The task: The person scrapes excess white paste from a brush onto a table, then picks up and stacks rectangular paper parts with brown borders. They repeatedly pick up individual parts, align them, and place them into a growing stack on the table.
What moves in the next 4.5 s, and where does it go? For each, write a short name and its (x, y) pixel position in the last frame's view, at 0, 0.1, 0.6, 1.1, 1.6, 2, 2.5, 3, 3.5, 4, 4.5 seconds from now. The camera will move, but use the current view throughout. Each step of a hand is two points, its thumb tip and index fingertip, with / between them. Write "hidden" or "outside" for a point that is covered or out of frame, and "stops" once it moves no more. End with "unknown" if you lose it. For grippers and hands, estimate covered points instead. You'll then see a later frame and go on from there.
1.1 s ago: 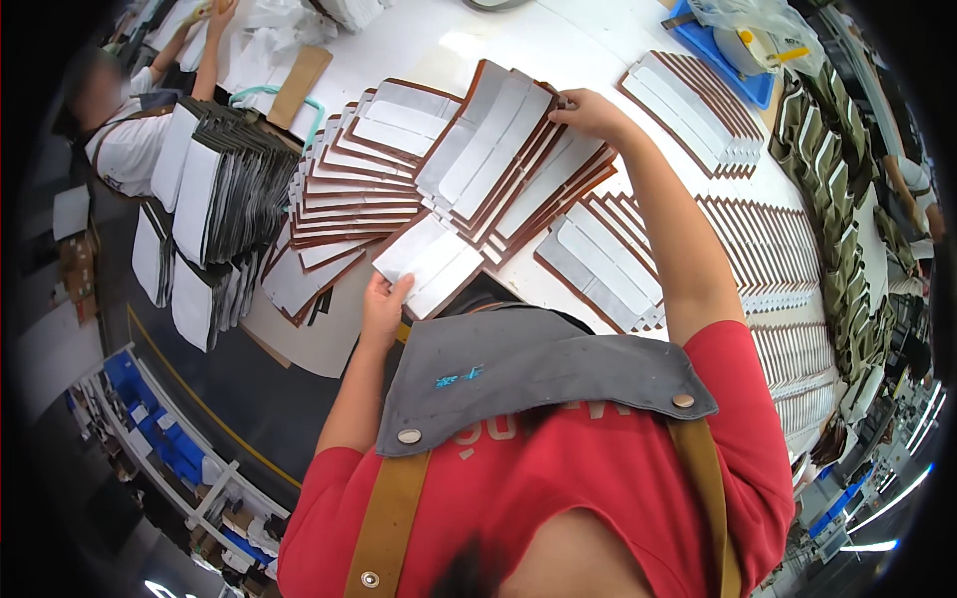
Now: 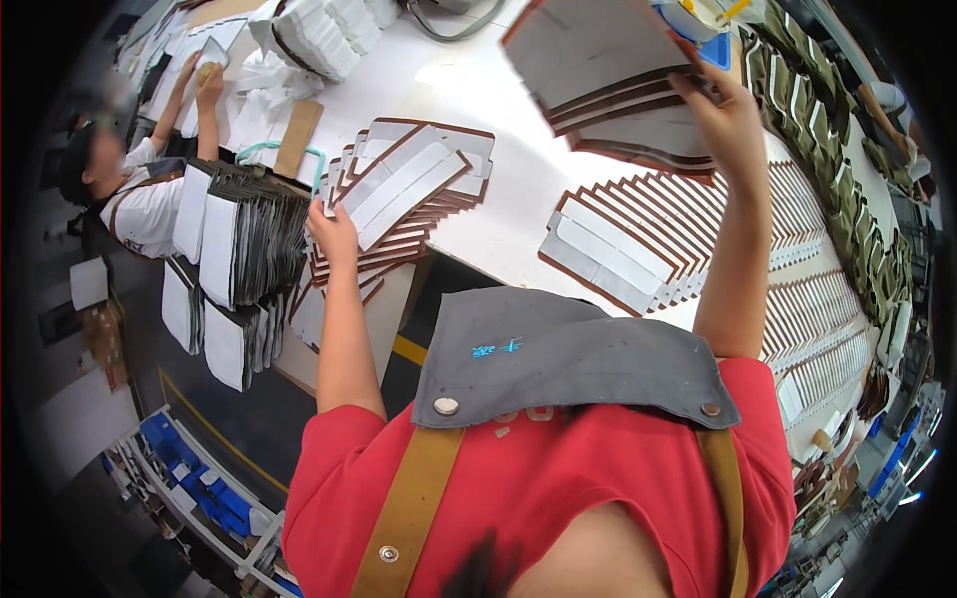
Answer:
stack of brown-bordered paper parts: (606, 75) (562, 83) (480, 151) (469, 145) (518, 135) (528, 129) (527, 131) (536, 110) (507, 137) stops
left hand: (338, 203)/(322, 199) (354, 184)/(349, 180) (418, 187)/(413, 181) (390, 199)/(382, 185) (428, 174)/(415, 160) (403, 180)/(402, 168) (454, 157)/(444, 147) (442, 144)/(445, 150) (443, 154)/(434, 162) stops
right hand: (675, 82)/(675, 55) (640, 83)/(637, 58) (550, 147)/(555, 149) (538, 132)/(536, 136) (581, 136)/(590, 129) (586, 134)/(589, 132) (591, 136)/(591, 129) (608, 119)/(601, 114) (568, 135)/(574, 137) stops

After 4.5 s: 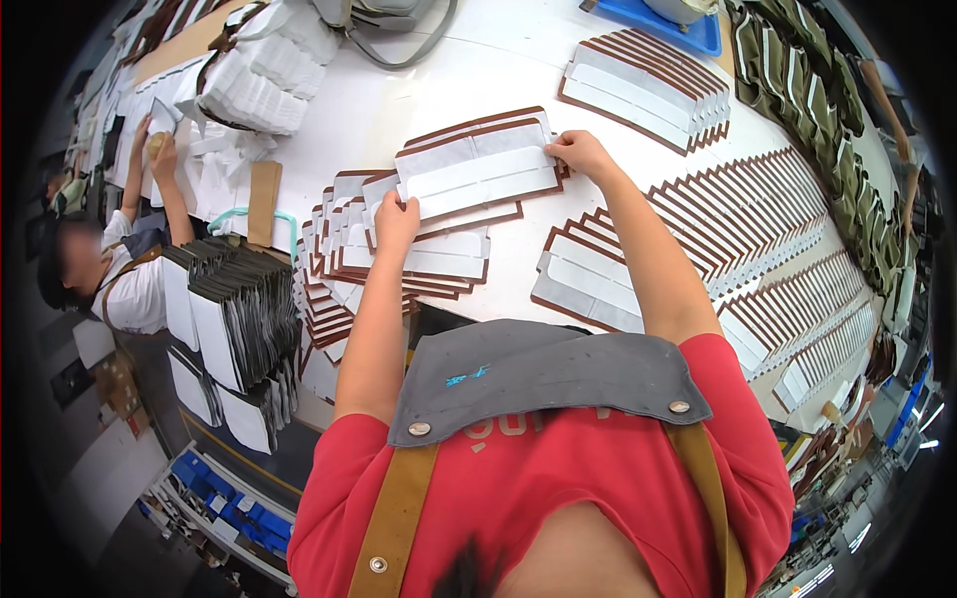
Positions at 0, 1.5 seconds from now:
stack of brown-bordered paper parts: (477, 167) (602, 112)
left hand: (413, 199)/(403, 207) (540, 93)/(527, 87)
right hand: (546, 150)/(557, 156) (671, 134)/(675, 143)

